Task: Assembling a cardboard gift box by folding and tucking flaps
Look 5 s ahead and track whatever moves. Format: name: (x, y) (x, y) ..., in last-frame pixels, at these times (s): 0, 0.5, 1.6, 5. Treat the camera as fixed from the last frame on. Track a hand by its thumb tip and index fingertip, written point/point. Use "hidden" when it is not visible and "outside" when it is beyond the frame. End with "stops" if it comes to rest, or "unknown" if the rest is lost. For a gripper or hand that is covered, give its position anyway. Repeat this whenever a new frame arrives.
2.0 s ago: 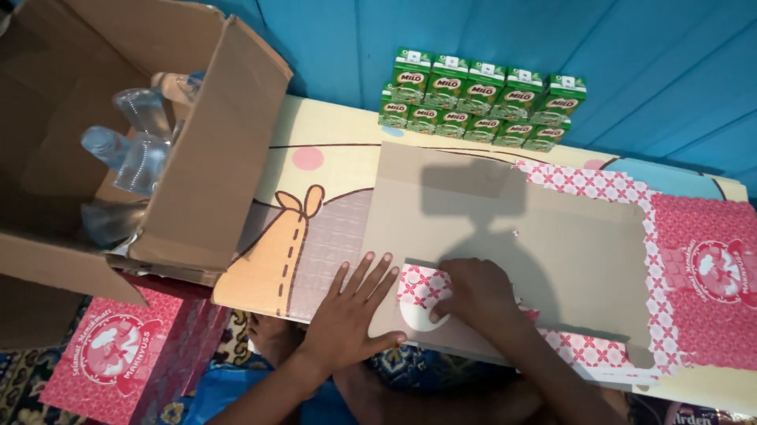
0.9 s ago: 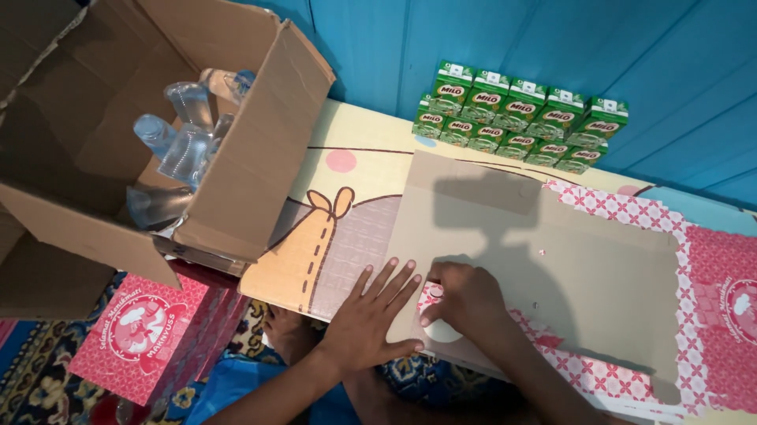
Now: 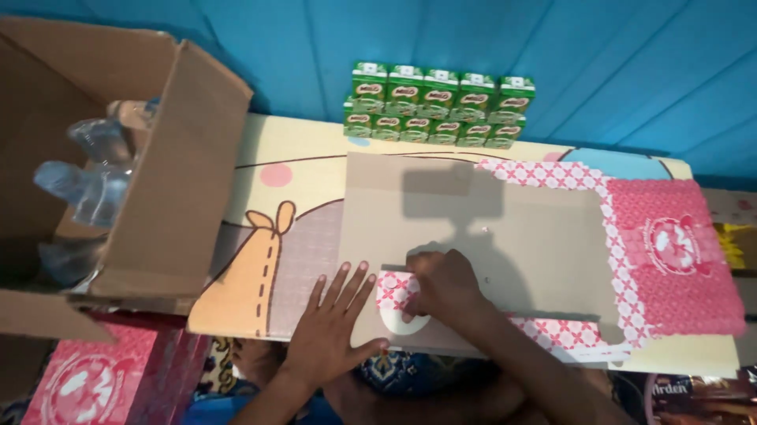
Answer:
right hand: (411, 320)/(419, 291) (436, 318)/(444, 287) (431, 363)/(425, 333) unknown

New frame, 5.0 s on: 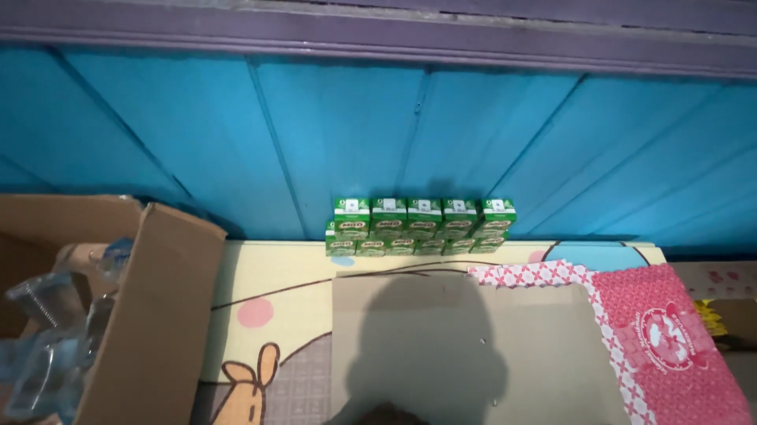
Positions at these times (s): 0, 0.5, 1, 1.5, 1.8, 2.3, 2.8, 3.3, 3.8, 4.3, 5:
flat cardboard gift box blank with pink patterned underside: hidden (466, 348) (466, 358) (477, 342) (474, 338) (474, 340) (474, 343) (469, 337) stops

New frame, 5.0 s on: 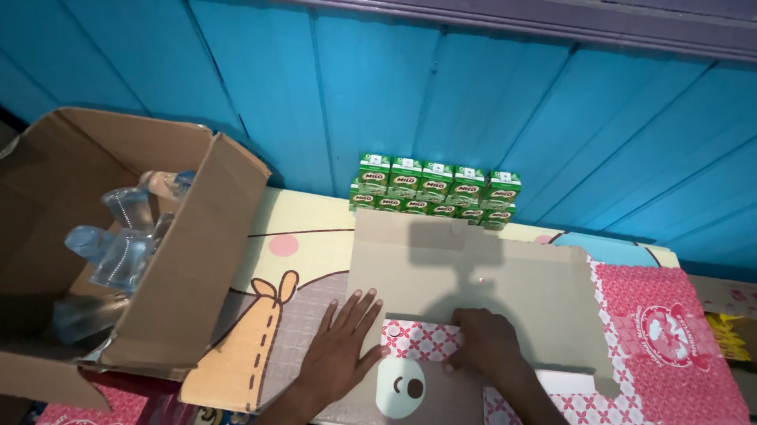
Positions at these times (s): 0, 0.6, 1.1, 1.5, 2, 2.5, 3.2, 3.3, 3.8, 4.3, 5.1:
left hand: (389, 348)/(377, 303) (387, 349)/(375, 302) (385, 348)/(374, 302) (387, 347)/(375, 302) (387, 346)/(377, 299) (388, 351)/(375, 301) (387, 348)/(374, 299) (387, 348)/(374, 299) (385, 346)/(373, 299) (387, 347)/(374, 298) (373, 352)/(400, 334)
right hand: (453, 371)/(458, 335) (421, 368)/(424, 334) (409, 368)/(411, 334) (450, 363)/(455, 333) (459, 365)/(470, 340) (451, 370)/(460, 338) (415, 365)/(430, 324) (411, 365)/(426, 323) (406, 364)/(420, 321) (438, 360)/(447, 325) (452, 402)/(443, 372)

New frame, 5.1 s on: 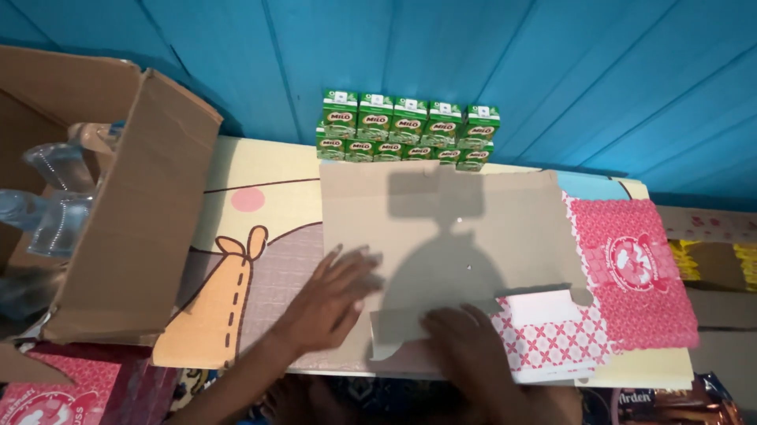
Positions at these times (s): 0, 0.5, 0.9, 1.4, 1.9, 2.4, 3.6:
left hand: (354, 307)/(381, 288) (371, 293)/(377, 250) (371, 291)/(377, 250) (373, 305)/(387, 277) (372, 303)/(384, 264) (371, 300)/(380, 262) (331, 366)/(328, 325)
right hand: (435, 349)/(425, 322) (436, 311)/(426, 301) (439, 330)/(430, 312) (412, 365)/(433, 324) (407, 343)/(438, 306) (390, 340)/(408, 304) (362, 373)/(356, 334)

